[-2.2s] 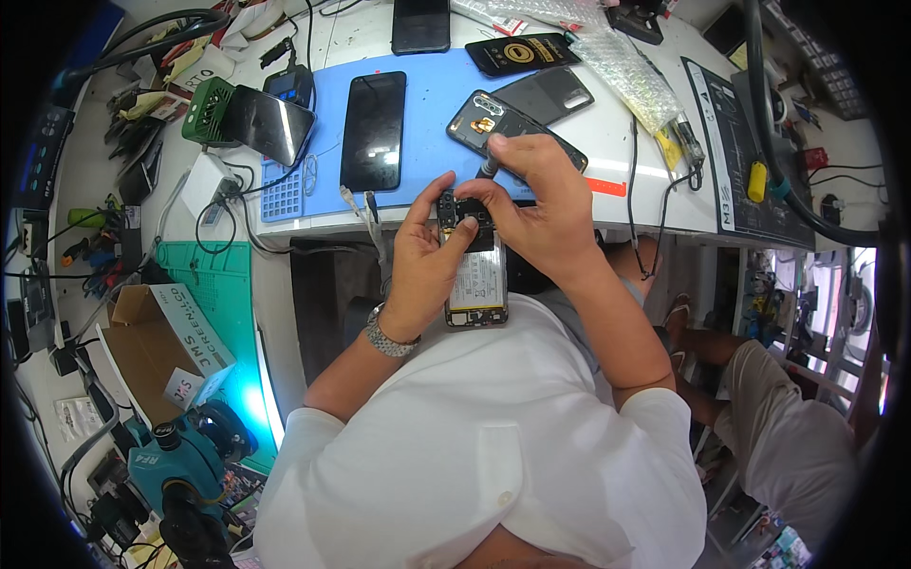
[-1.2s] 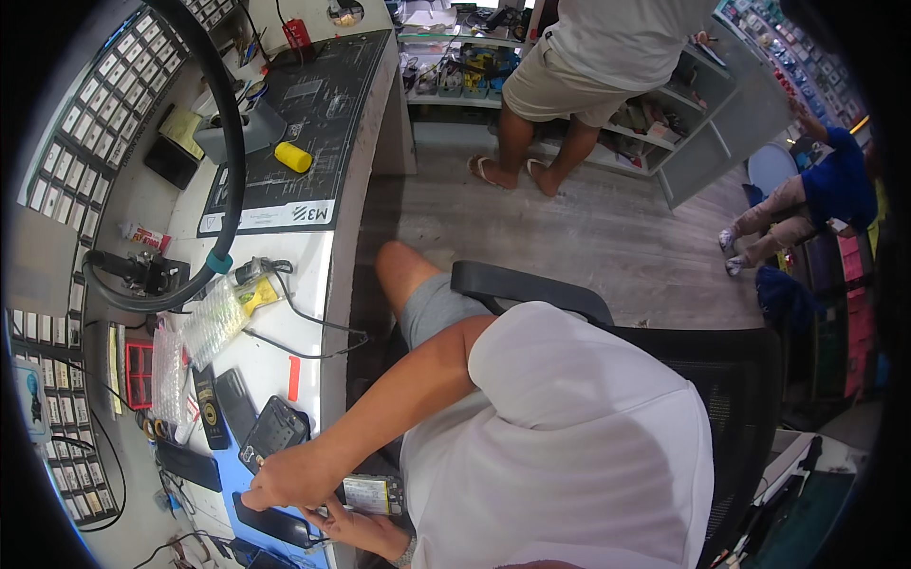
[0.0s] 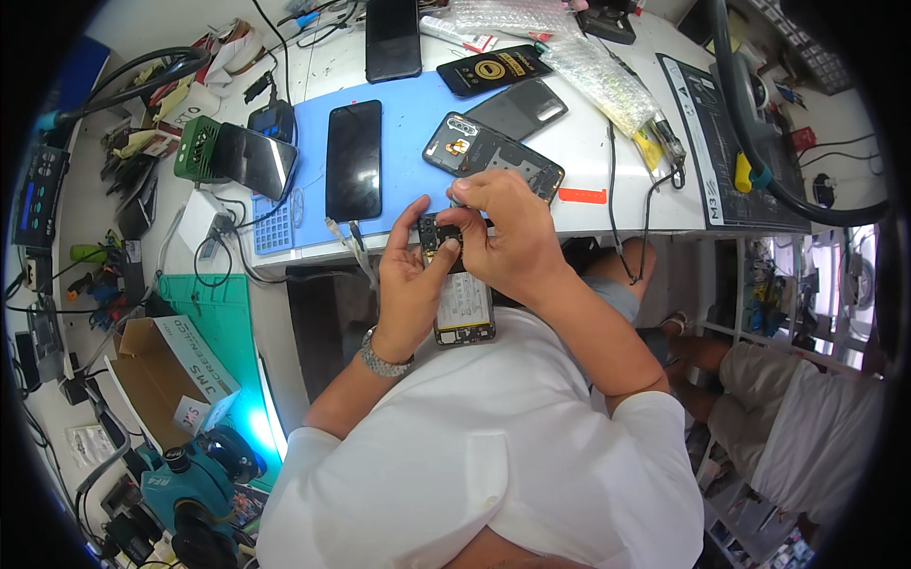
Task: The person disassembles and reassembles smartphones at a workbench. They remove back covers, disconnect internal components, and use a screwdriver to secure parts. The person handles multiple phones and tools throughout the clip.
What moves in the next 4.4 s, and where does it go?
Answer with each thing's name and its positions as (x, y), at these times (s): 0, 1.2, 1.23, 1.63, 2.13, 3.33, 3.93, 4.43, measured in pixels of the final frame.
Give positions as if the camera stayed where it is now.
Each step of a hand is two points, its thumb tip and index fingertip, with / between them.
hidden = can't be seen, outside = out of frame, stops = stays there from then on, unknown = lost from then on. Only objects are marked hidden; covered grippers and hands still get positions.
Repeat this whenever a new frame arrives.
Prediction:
gray precision screwdriver: (457, 199) (509, 157) (502, 162) (478, 180) (465, 178) (450, 186) (409, 211) (414, 204)
right hand: (458, 220)/(453, 187) (495, 169)/(537, 124) (488, 175)/(529, 127) (465, 198)/(495, 144) (457, 196)/(488, 141) (447, 203)/(468, 149) (436, 218)/(403, 199) (434, 208)/(404, 183)

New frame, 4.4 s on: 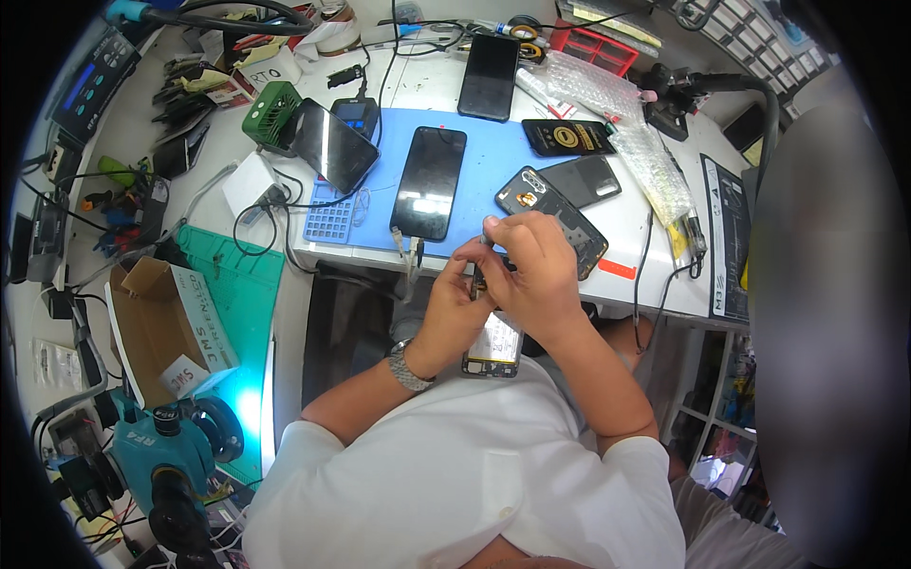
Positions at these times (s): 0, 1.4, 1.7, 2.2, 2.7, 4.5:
gray precision screwdriver: (487, 240) hidden hidden (586, 236) (629, 235) (537, 230)
right hand: (500, 248)/(487, 220) (475, 261)/(470, 240) (472, 262)/(474, 237) (558, 240)/(605, 224) (608, 234)/(652, 226) (509, 238)/(561, 211)

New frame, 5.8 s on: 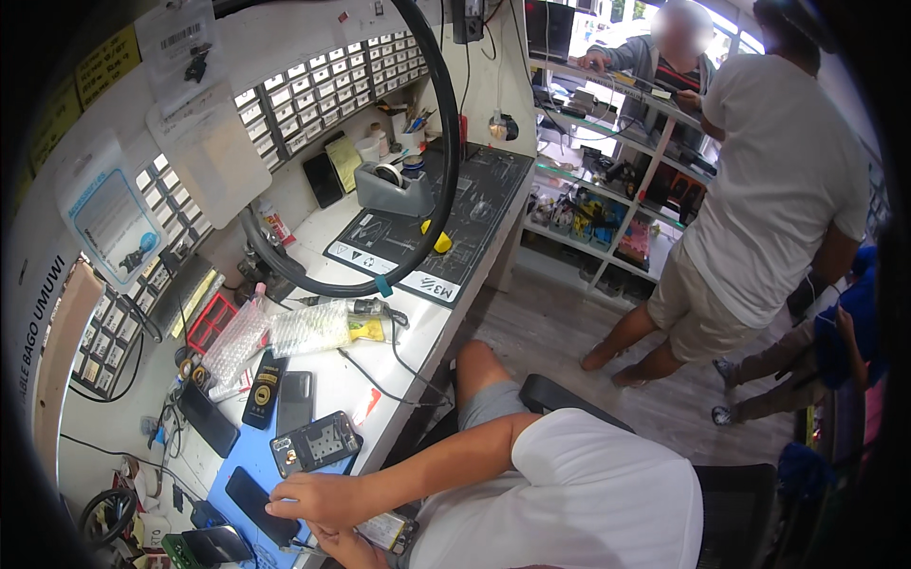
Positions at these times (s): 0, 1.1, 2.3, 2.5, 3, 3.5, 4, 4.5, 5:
gray precision screwdriver: hidden hidden (303, 506) (310, 499) (318, 402) (317, 411) (324, 447) (314, 465) (313, 467)
left hand: (342, 512)/(326, 505) (346, 505)/(318, 495) stops
right hand: (306, 521)/(288, 511) (307, 510)/(282, 503) (314, 511)/(287, 504) (318, 505)/(294, 492) (317, 414)/(312, 380) (313, 425)/(310, 386) (323, 461)/(312, 421) (318, 477)/(301, 441) unknown

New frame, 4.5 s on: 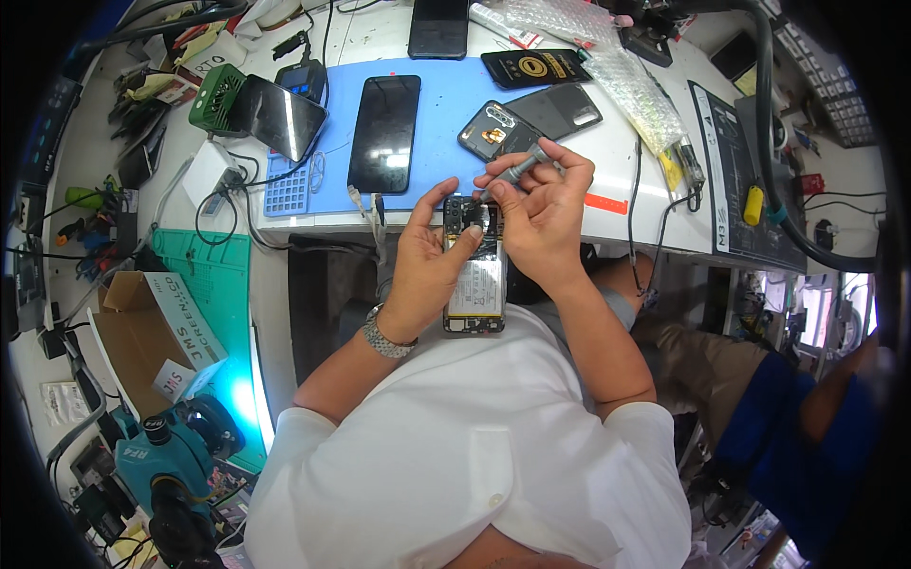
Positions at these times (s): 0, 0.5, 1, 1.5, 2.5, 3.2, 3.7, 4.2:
opened smartphone with exposed battery: (475, 266) (475, 266) (475, 267) (475, 267) (476, 273) (466, 292) (468, 288) (469, 284)
gray precision screwdriver: (511, 174) (509, 175) (506, 176) (495, 187) (466, 194) hidden hidden hidden

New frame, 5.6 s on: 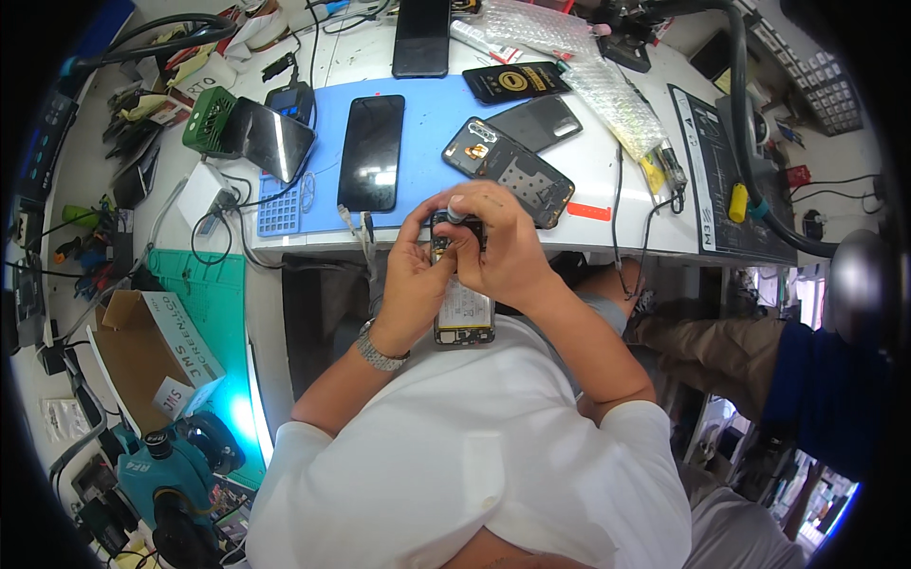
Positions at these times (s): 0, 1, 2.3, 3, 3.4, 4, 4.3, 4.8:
opened smartphone with exposed battery: (463, 292) (465, 277) (460, 309) (458, 323) (462, 292) (462, 288) (462, 297) (465, 301)
gray precision screwdriver: (454, 218) (521, 166) hidden hidden (433, 210) (430, 205) (423, 214) hidden
left hand: (462, 248)/(444, 200) (469, 247)/(449, 200) (456, 255)/(443, 213) (453, 249)/(444, 224) (459, 257)/(443, 204) (459, 257)/(445, 204) (457, 259)/(448, 208) (459, 251)/(451, 228)
right hand: (450, 227)/(458, 203) (499, 178)/(545, 142) (419, 244)/(406, 214) (414, 247)/(404, 214) (446, 224)/(430, 195) (439, 224)/(429, 190) (440, 227)/(423, 200) (432, 223)/(420, 197)

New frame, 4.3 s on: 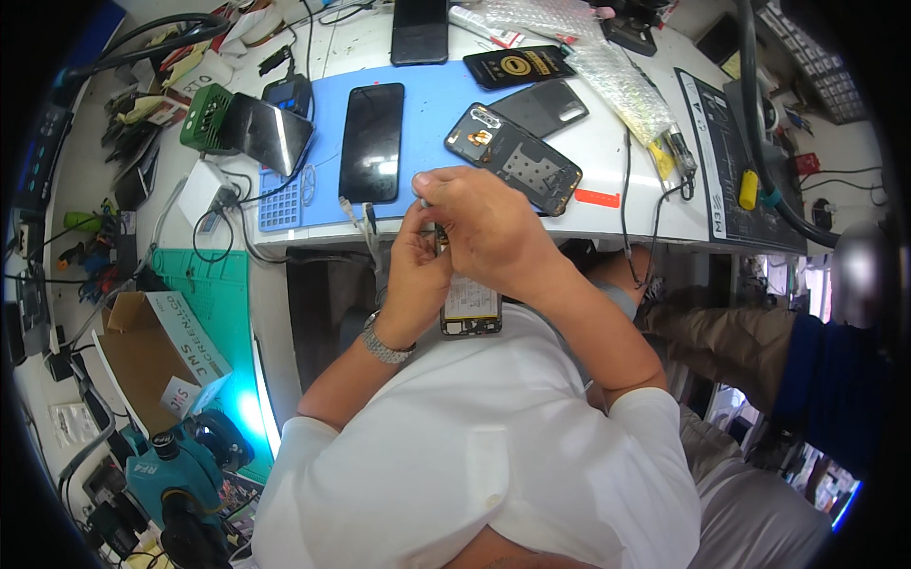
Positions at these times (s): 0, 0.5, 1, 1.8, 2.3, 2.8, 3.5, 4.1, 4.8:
opened smartphone with exposed battery: (468, 287) (471, 291) (469, 305) (469, 267) stops
gray precision screwdriver: (424, 203) hidden hidden (591, 162) (610, 162) (562, 184) (541, 180) (508, 200) (507, 182)
left hand: (462, 248)/(452, 197) (464, 241)/(456, 217) (462, 245)/(453, 218) (469, 236)/(446, 189) stops
right hand: (443, 216)/(424, 189) (434, 213)/(421, 187) (429, 234)/(411, 208) (567, 168)/(610, 139) (589, 164)/(632, 143) (541, 189)/(597, 157) (517, 189)/(569, 157) (512, 205)/(515, 185) (505, 200)/(515, 174)

